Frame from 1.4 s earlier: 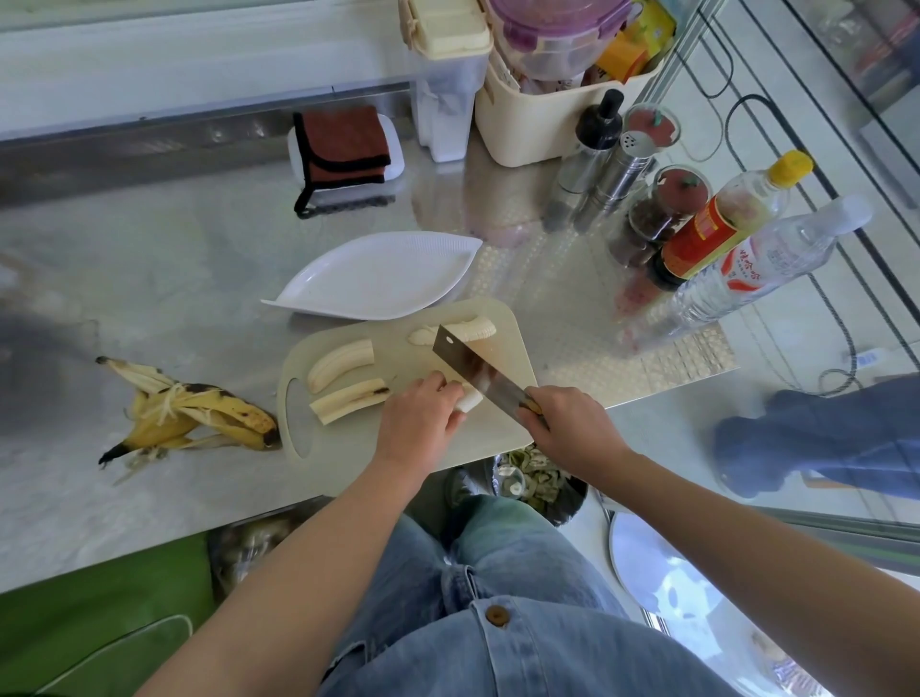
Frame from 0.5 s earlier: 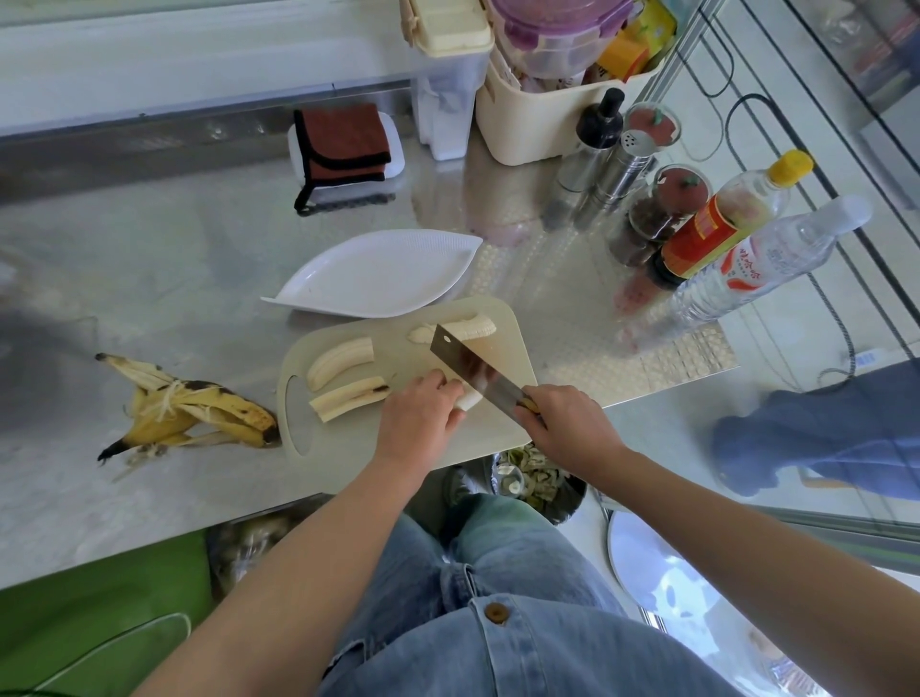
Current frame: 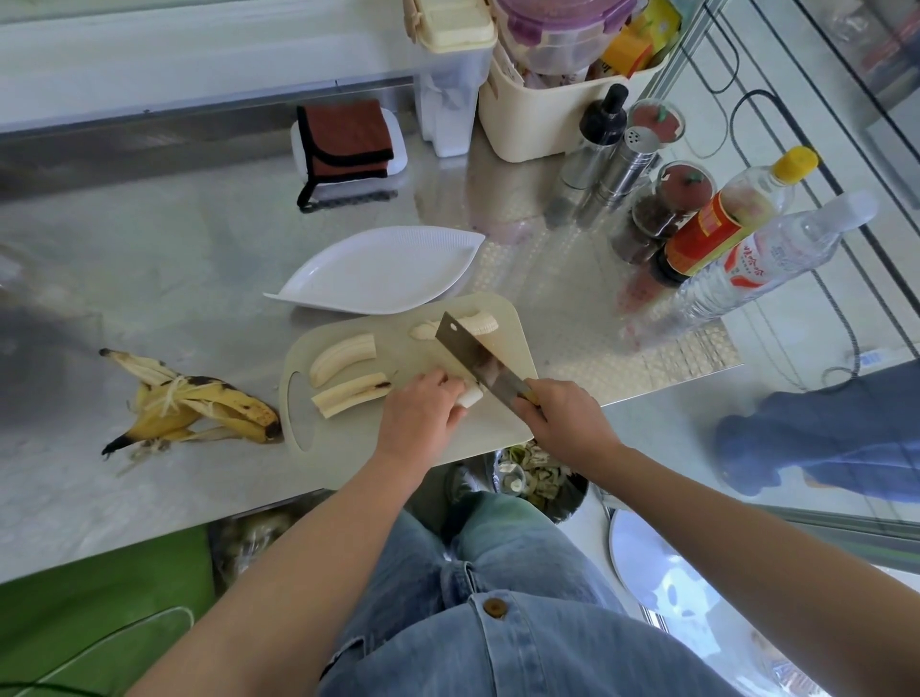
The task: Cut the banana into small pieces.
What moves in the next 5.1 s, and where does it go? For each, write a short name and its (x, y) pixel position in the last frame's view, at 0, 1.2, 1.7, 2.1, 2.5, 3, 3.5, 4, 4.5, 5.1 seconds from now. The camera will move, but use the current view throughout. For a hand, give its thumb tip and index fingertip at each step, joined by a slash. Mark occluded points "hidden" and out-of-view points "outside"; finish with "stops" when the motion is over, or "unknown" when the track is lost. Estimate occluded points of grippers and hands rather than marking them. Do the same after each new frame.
steel kitchen knife with yellow handle: (490, 368) (484, 376) (483, 375) (479, 376) (482, 376) (478, 379) (479, 371) stops

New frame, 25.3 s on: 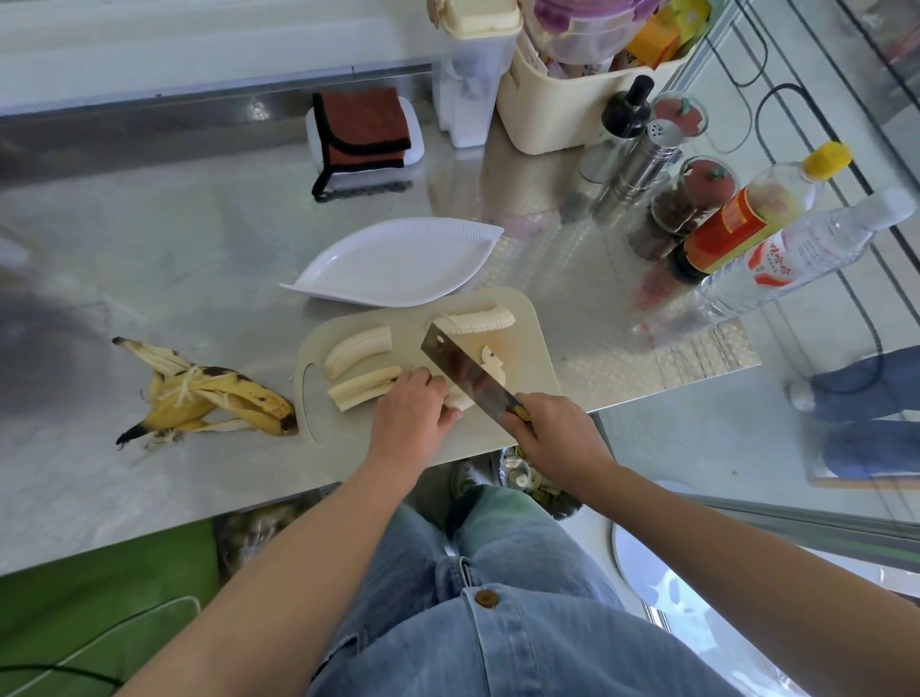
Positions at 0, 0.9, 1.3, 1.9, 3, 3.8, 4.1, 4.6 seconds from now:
right hand: (505, 412)/(526, 430) (497, 405)/(521, 426) (495, 408)/(511, 424) (495, 405)/(517, 423) (497, 411)/(516, 426) (500, 412)/(518, 427) (492, 413)/(506, 425) (494, 409)/(516, 425)

